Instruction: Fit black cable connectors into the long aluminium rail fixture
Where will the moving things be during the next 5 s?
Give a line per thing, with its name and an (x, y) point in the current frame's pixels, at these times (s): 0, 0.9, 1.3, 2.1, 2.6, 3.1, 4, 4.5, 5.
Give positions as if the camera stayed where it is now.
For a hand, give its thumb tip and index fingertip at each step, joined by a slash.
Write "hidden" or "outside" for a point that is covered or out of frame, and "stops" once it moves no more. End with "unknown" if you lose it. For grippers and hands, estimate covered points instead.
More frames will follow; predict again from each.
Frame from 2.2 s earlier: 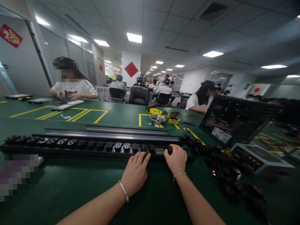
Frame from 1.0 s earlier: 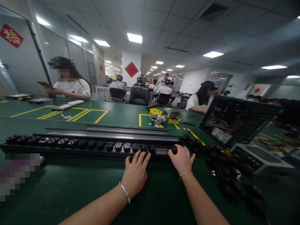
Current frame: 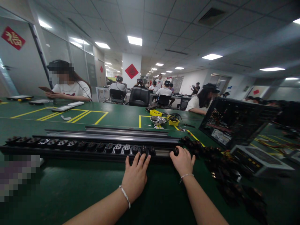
black socket connector: (176, 151) (178, 152) (178, 152) (181, 151) (181, 151) (182, 151) (185, 151) (186, 151) (188, 151)
right hand: (174, 152)/(176, 148) (175, 153)/(177, 148) (175, 152)/(178, 148) (178, 152)/(180, 148) (178, 152)/(179, 148) (179, 152)/(183, 147) (182, 152)/(186, 148) (183, 151)/(185, 147) (185, 151)/(187, 146)

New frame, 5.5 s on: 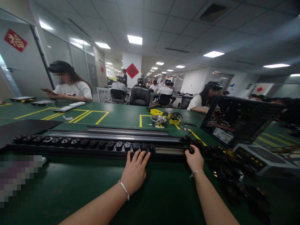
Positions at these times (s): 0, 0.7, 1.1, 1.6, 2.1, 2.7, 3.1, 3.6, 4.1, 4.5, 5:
black socket connector: (192, 150) (202, 153) (200, 155) (199, 156) hidden hidden hidden hidden hidden hidden hidden
black socket connector: (152, 148) (152, 148) (152, 148) (152, 148) (152, 148) (153, 148) (155, 148) (156, 148) (157, 148) (159, 148) (160, 147)
right hand: (187, 150)/(190, 146) (197, 152)/(200, 149) (197, 156)/(198, 153) (198, 159)/(197, 155) (183, 149)/(180, 144) (151, 149)/(152, 144) (152, 148)/(153, 144) (154, 149)/(155, 145) (155, 149)/(156, 144) (156, 149)/(157, 145) (158, 148)/(159, 145)

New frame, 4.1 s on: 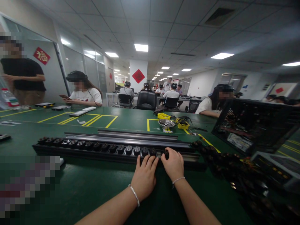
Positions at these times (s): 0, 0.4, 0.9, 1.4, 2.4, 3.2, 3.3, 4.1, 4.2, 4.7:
black socket connector: (167, 154) (168, 153) (170, 153) (171, 153) (177, 153) (181, 153) (182, 153) (185, 154) (185, 154) (188, 154)
right hand: (165, 154)/(165, 150) (166, 154)/(166, 150) (167, 154)/(168, 151) (169, 154)/(171, 149) (176, 155)/(176, 149) (179, 155)/(181, 149) (180, 155)/(181, 149) (183, 156)/(185, 151) (183, 156)/(185, 150) (185, 156)/(188, 150)

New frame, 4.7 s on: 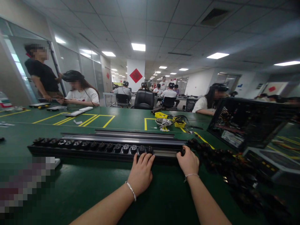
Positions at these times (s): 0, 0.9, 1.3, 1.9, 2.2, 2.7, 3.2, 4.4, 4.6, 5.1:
black socket connector: (183, 151) (185, 152) (186, 152) (188, 153) (190, 152) (191, 153) (192, 153) (195, 153) (196, 153) (197, 154)
right hand: (181, 153)/(183, 147) (183, 153)/(184, 148) (184, 153)/(185, 148) (186, 153)/(188, 149) (187, 153)/(189, 149) (187, 153)/(191, 150) (188, 153)/(192, 150) (192, 153)/(195, 150) stops

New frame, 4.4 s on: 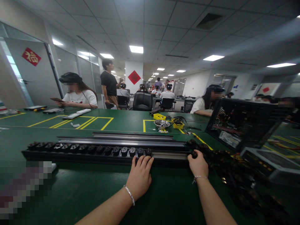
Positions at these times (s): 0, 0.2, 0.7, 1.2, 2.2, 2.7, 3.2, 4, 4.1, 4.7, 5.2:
black socket connector: (194, 154) (195, 154) (197, 155) (198, 155) (208, 157) (204, 154) (201, 152) (199, 149) (199, 149) hidden hidden
right hand: (191, 155)/(194, 151) (192, 155)/(195, 151) (193, 155)/(196, 151) (193, 154)/(197, 152) (203, 156)/(207, 153) (200, 155)/(201, 151) (199, 154)/(199, 149) (199, 150)/(198, 147) (200, 150)/(198, 147) (175, 149)/(172, 145) (147, 153)/(148, 149)

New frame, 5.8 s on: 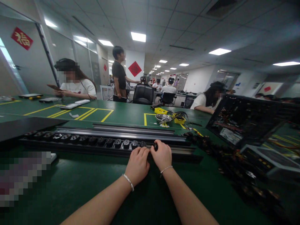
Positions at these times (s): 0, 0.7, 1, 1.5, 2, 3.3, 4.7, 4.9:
black socket connector: (156, 146) (156, 145) (158, 145) (162, 146) (162, 145) (167, 145) stops
right hand: (153, 146)/(153, 144) (154, 146)/(155, 144) (157, 146)/(157, 144) (160, 147)/(161, 143) (161, 147)/(161, 143) (165, 147)/(167, 140) stops

